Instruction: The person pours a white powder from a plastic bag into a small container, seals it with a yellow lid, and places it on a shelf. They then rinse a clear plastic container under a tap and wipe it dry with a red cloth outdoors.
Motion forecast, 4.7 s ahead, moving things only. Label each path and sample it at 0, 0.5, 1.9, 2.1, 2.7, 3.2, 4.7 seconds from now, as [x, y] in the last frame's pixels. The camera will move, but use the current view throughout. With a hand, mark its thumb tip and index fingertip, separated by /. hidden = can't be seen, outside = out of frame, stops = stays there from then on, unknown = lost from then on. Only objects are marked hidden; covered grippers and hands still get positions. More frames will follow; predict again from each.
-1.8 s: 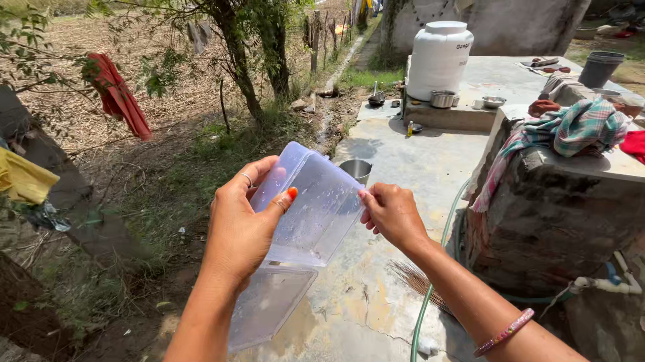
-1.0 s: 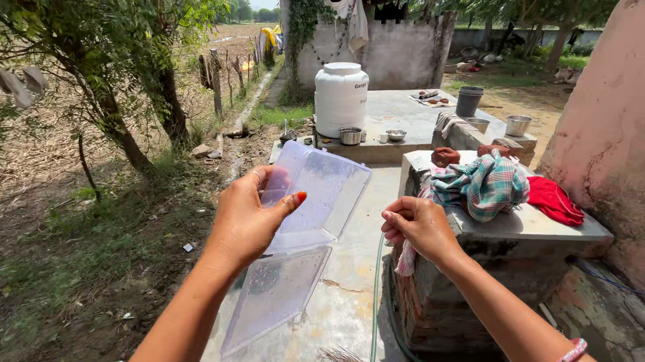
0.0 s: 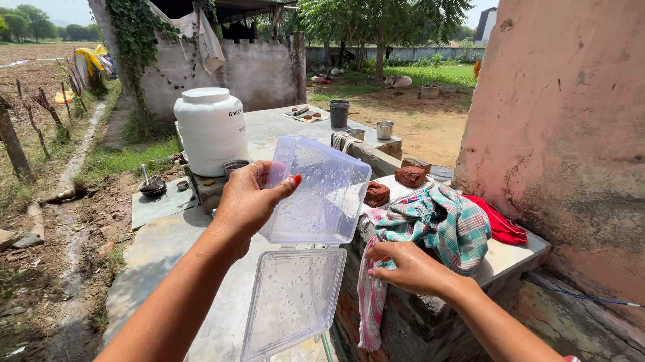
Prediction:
clear plastic container with hinged lid: [314, 211] [347, 217] [394, 251] [392, 254] [391, 259] [369, 233] [362, 219]
red cloth: [497, 221] [497, 221] [497, 221] [497, 221] [490, 296] [377, 197] [354, 264]
left hand: [299, 180]/[291, 176] [348, 192]/[329, 182] [388, 208]/[370, 207] [392, 210]/[375, 210] [378, 217]/[369, 227] [360, 210]/[353, 221] [361, 209]/[340, 211]
right hand: [373, 272]/[368, 259] [384, 261]/[380, 246] [503, 268]/[502, 258] [531, 300]/[531, 291] [537, 335]/[553, 340] [418, 221]/[408, 217] [335, 249]/[332, 229]

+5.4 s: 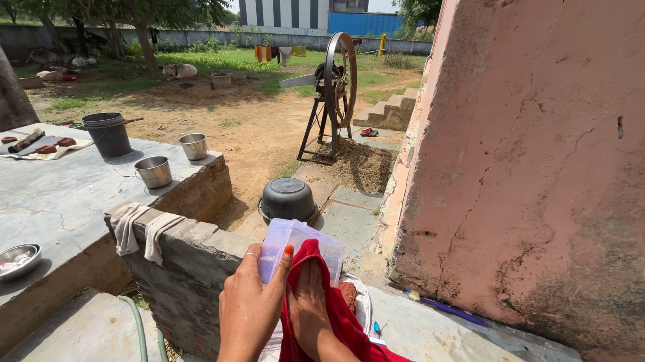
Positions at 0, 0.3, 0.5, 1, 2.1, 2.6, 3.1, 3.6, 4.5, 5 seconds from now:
clear plastic container with hinged lid: [302, 261] [302, 260] [300, 262] [313, 267] [257, 266] [273, 268] [288, 270] [298, 258] [334, 228] [341, 223]
red cloth: [324, 307] [324, 312] [331, 324] [347, 263] [295, 287] [298, 287] [333, 288] [329, 294] [330, 268] [315, 286]
left hand: [290, 251]/[268, 255] [289, 244]/[272, 251] [291, 243]/[268, 247] [310, 261]/[298, 230] [232, 250]/[230, 248] [254, 248]/[256, 236] [255, 242]/[258, 228] [270, 234]/[273, 220] [315, 215]/[312, 201] [312, 225]/[313, 200]
right hand: [284, 301]/[287, 264] [287, 300]/[301, 280] [285, 310]/[288, 307] [351, 248]/[347, 214] [322, 268]/[320, 249] [315, 263]/[317, 245] [348, 271]/[335, 263] [340, 273]/[338, 278] [336, 272]/[346, 246] [328, 283]/[330, 253]

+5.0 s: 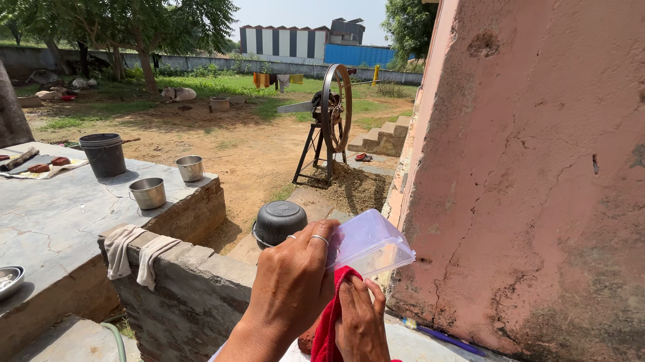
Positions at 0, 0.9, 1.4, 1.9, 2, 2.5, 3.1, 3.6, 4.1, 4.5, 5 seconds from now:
clear plastic container with hinged lid: [358, 251] [310, 240] [312, 249] [321, 262] [329, 268] [353, 268] [327, 272] [273, 264] [281, 251] [283, 257] [276, 266]
red cloth: [330, 317] [302, 306] [322, 308] [409, 268] [394, 272] [386, 294] [339, 320] [288, 305] [285, 299] [317, 282] [331, 295]
left hand: [327, 253]/[329, 227] [277, 238]/[278, 231] [269, 230]/[277, 233] [291, 216]/[289, 229] [303, 220]/[297, 234] [354, 242]/[328, 236] [309, 225]/[303, 240] [235, 214]/[244, 232] [287, 243]/[287, 264] [285, 251]/[293, 273] [287, 256]/[312, 271]
right hand: [340, 312]/[342, 280] [305, 299]/[316, 273] [340, 296]/[328, 275] [434, 246]/[433, 225] [400, 251]/[408, 231] [333, 294]/[349, 260] [305, 331]/[302, 306] [282, 322]/[284, 297] [298, 277]/[298, 262] [320, 264]/[335, 243] [300, 310]/[312, 283]

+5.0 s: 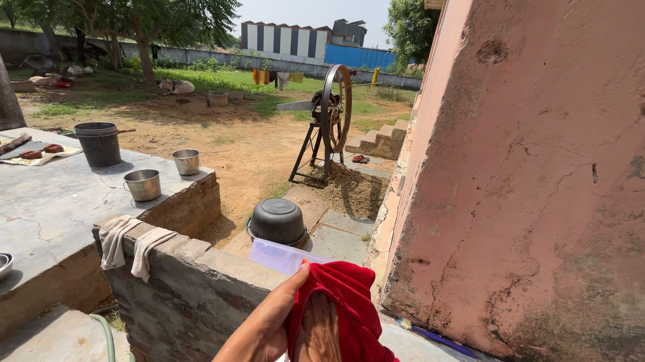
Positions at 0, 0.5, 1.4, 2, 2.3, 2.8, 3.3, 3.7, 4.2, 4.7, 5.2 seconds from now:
clear plastic container with hinged lid: [292, 277] [282, 287] [277, 269] [260, 279] [294, 283] [294, 297] [310, 282] [321, 294] [331, 293] [351, 300] [371, 294]
red cloth: [343, 307] [329, 317] [334, 300] [322, 318] [346, 318] [364, 314] [341, 299] [357, 298] [363, 314] [388, 317] [387, 317]
left hand: [303, 266]/[327, 282] [265, 265]/[285, 278] [263, 247]/[282, 261] [242, 236]/[236, 260] [241, 236]/[199, 244] [270, 263]/[253, 299] [295, 260]/[289, 271] [316, 282]/[305, 270] [313, 273]/[311, 282] [329, 276]/[333, 295] [354, 276]/[345, 286]
right hand: [311, 321]/[323, 295] [307, 337]/[319, 311] [307, 316]/[320, 292] [329, 298]/[337, 284] [351, 276]/[349, 278] [394, 274]/[378, 273] [306, 311]/[312, 278] [342, 281]/[351, 262] [342, 324]/[349, 299] [372, 323]/[380, 300] [340, 343]/[352, 301]

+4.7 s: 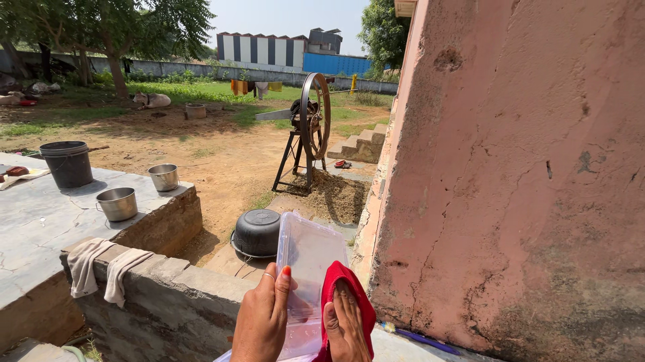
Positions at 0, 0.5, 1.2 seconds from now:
clear plastic container with hinged lid: [307, 292] [328, 283] [304, 288]
red cloth: [348, 304] [347, 304] [331, 295]
left hand: [283, 269]/[289, 288] [310, 267]/[302, 277] [294, 271]/[286, 269]
right hand: [332, 311]/[340, 288] [300, 335]/[312, 291] [326, 282]/[330, 260]

